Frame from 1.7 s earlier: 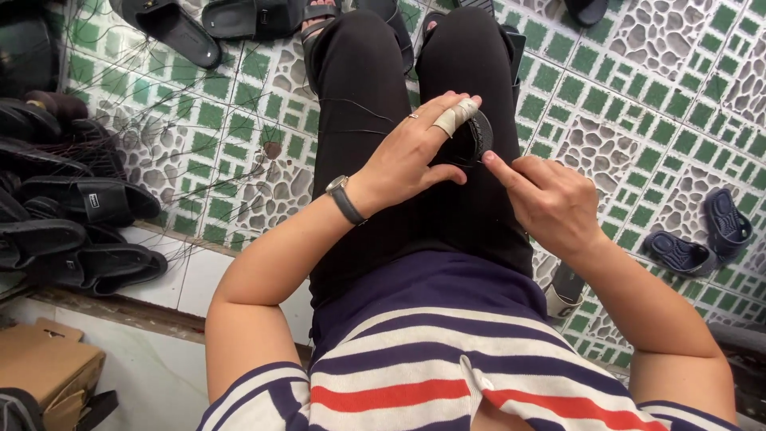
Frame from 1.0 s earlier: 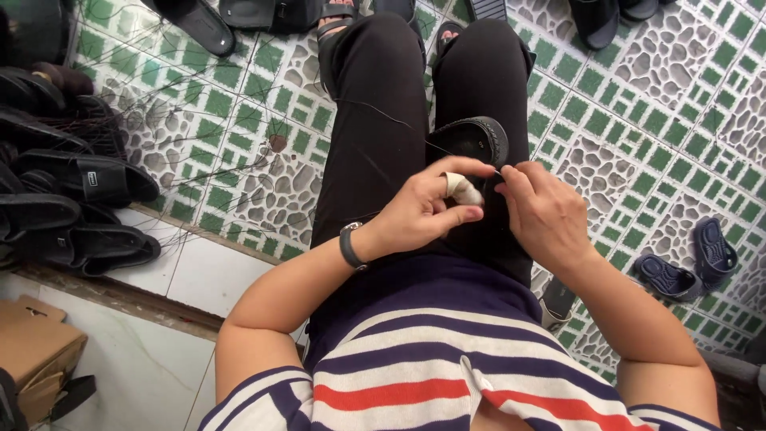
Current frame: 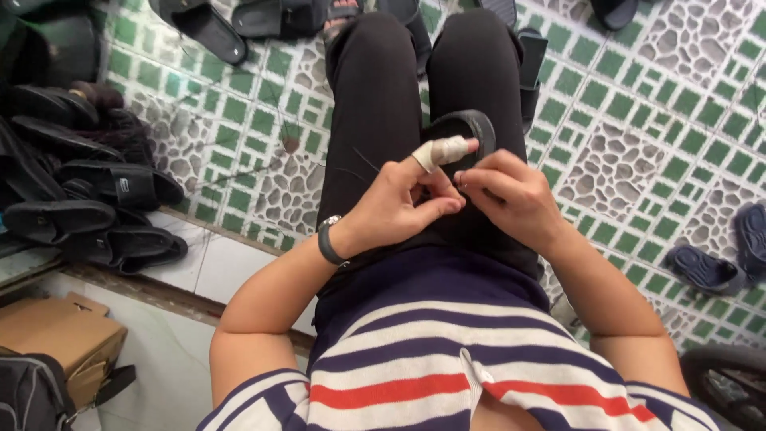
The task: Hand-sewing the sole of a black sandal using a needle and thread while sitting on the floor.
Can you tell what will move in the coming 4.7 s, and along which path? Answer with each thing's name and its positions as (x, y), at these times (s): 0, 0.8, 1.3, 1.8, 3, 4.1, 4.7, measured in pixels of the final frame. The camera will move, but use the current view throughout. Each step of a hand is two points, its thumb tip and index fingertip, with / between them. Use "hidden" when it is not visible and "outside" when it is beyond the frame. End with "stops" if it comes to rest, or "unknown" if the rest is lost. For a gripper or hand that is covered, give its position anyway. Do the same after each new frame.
black sandal with stitched sole: (464, 134) (464, 154) (459, 157) (471, 141) (454, 140) (471, 145) (460, 135)
sewing awl needle: hidden (494, 204) (501, 211) (558, 189) hidden (477, 168) hidden
black sewing thread: (371, 162) (373, 158) (374, 156) hidden hidden (377, 115) (367, 167)
left hand: (454, 205)/(471, 146) (457, 180)/(467, 189) (448, 189)/(428, 190) (459, 187)/(452, 184) (469, 188)/(473, 167) (473, 180)/(455, 144) (479, 189)/(483, 148)
right hand: (469, 190)/(464, 185) (500, 175)/(497, 167) (498, 178)/(478, 162) (542, 177)/(529, 153) (503, 192)/(498, 167) (493, 178)/(491, 158) (508, 186)/(485, 160)

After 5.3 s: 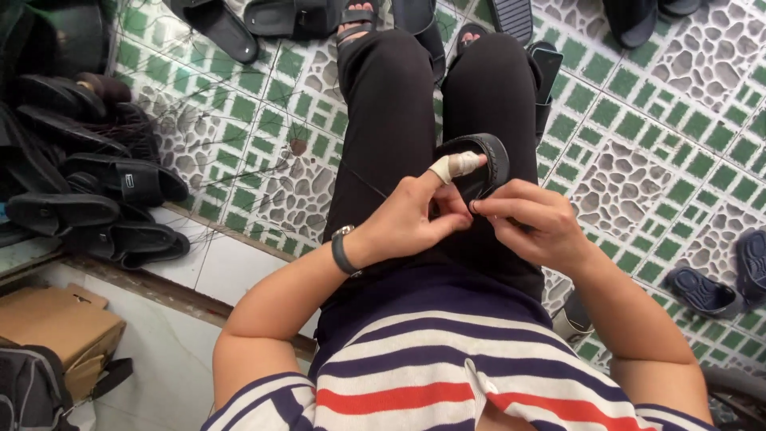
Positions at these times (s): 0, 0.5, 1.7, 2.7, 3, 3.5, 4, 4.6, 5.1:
black sandal with stitched sole: (476, 163) (466, 159) (470, 164) (479, 165) (462, 150) (482, 163) (474, 151) (468, 162) (453, 168)
sewing awl needle: hidden hidden (500, 180) (505, 188) (509, 191) (517, 196) (525, 202) (556, 203) (493, 200)
black sewing thread: (373, 188) (402, 134) (408, 134) (394, 129) (393, 135) (396, 133) (380, 151) (508, 158) (443, 160)
left hand: (459, 217)/(479, 155) (324, 94)/(304, 78) (321, 111)/(316, 91) (471, 187)/(477, 169) (499, 199)/(504, 161) (474, 209)/(475, 174) (477, 216)/(482, 160) (446, 176)/(439, 146) (419, 95)/(430, 117)

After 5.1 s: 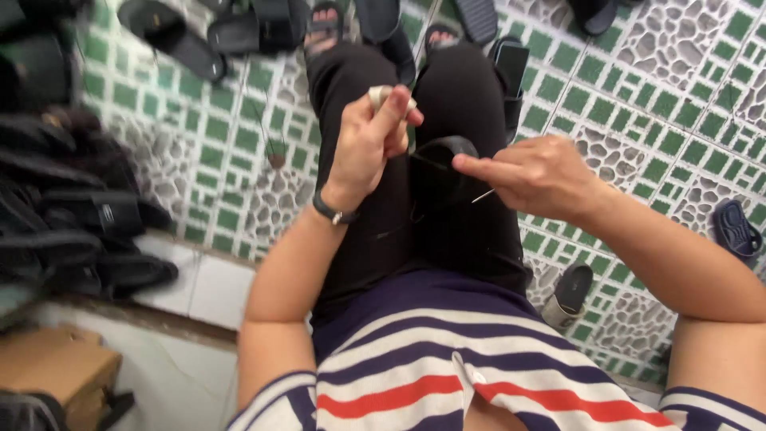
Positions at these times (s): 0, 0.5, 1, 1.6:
black sandal with stitched sole: (443, 168) (427, 181) (416, 177) (389, 173)
sewing awl needle: (485, 195) (435, 167) hidden hidden
left hand: (397, 100)/(412, 120) (397, 226)/(399, 198) (402, 208)/(402, 203) (377, 213)/(372, 162)
right hand: (494, 169)/(460, 162) (432, 186)/(433, 164) (437, 200)/(438, 169) (412, 206)/(416, 179)

